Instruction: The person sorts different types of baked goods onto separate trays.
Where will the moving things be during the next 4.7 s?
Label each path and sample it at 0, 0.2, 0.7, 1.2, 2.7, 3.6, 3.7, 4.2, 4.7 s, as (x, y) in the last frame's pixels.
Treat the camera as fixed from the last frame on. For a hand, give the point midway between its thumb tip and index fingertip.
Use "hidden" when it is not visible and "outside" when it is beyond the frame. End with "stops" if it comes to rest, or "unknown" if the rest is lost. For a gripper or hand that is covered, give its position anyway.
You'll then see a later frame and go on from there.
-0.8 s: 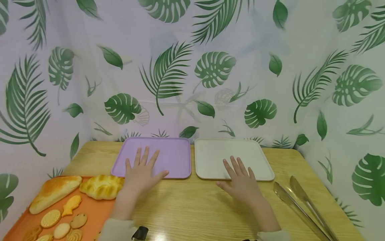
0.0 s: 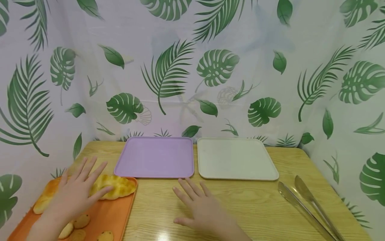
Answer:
orange tray: (90, 214) (90, 214) (90, 214) (82, 213) (136, 213) (185, 213) (191, 213) (207, 213) (209, 213)
left hand: (122, 169) (109, 174) (89, 183) (80, 186) (105, 203) (151, 207) (155, 207) unknown
right hand: (181, 196) (171, 204) (142, 217) (135, 222) (190, 220) (236, 216) (241, 215) (256, 212) (272, 186)

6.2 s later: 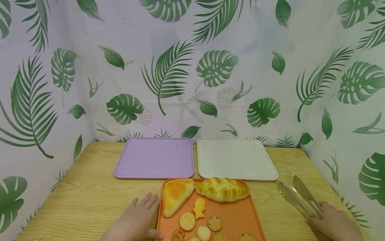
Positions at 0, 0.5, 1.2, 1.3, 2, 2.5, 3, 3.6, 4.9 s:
metal tongs: (309, 207) (311, 197) (281, 186) (276, 187) (266, 186) (264, 182) (264, 166) (227, 145) (198, 138)
croissant-shaped bread: (223, 189) (223, 189) (223, 189) (223, 189) (222, 189) (222, 187) (220, 167) (189, 147) (169, 145)
right hand: (308, 206) (310, 196) (279, 183) (275, 184) (263, 185) (264, 181) (263, 166) (231, 145) (204, 139)

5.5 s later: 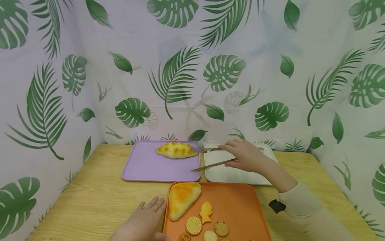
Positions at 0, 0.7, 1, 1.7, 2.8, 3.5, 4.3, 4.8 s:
metal tongs: (223, 156) (221, 180) (218, 182) (218, 181) (192, 156) (186, 157) (219, 162) (237, 184)
triangular toasted bread: (183, 198) (183, 198) (183, 198) (184, 194) (162, 166) (158, 166) stops
right hand: (225, 154) (226, 175) (222, 177) (223, 175) (198, 155) (193, 156) (222, 160) (237, 180)

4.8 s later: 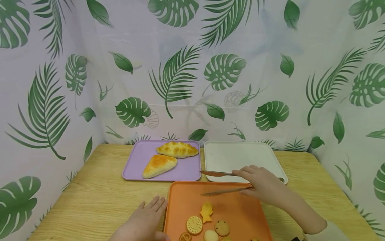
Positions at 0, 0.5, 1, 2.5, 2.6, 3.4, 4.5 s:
metal tongs: (238, 182) (239, 203) (235, 204) (272, 163) (273, 162) (277, 154) (282, 164)
fish-shaped cookie: (206, 212) (206, 212) (207, 210) (245, 159) (247, 158) (263, 147) (259, 150)
right hand: (238, 178) (240, 195) (236, 197) (269, 161) (271, 160) (277, 152) (282, 163)

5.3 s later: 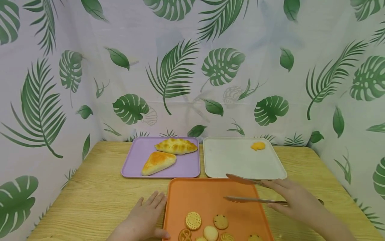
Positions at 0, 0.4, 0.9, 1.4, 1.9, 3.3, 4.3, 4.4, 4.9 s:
metal tongs: (265, 192) (258, 206) (250, 209) (248, 197) (258, 180) (290, 167) (280, 172) (277, 173) (253, 184)
round chocolate chip cookie: (221, 222) (221, 222) (220, 217) (219, 199) (228, 179) (266, 162) stops
right hand: (264, 188) (257, 200) (249, 202) (248, 192) (256, 177) (288, 164) (277, 168) (274, 170) (252, 180)

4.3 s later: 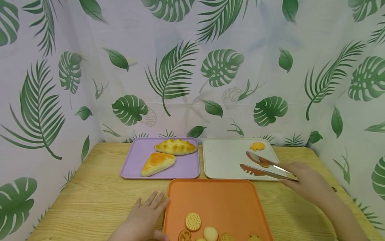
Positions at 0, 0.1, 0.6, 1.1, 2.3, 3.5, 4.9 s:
metal tongs: (280, 172) (276, 173) (253, 185) (231, 201) (226, 197) (260, 155) (258, 146)
round dotted cracker: (192, 222) (192, 222) (192, 222) (192, 222) (199, 201) (234, 153) (238, 147)
right hand: (276, 169) (273, 171) (252, 181) (232, 195) (229, 192) (258, 154) (259, 144)

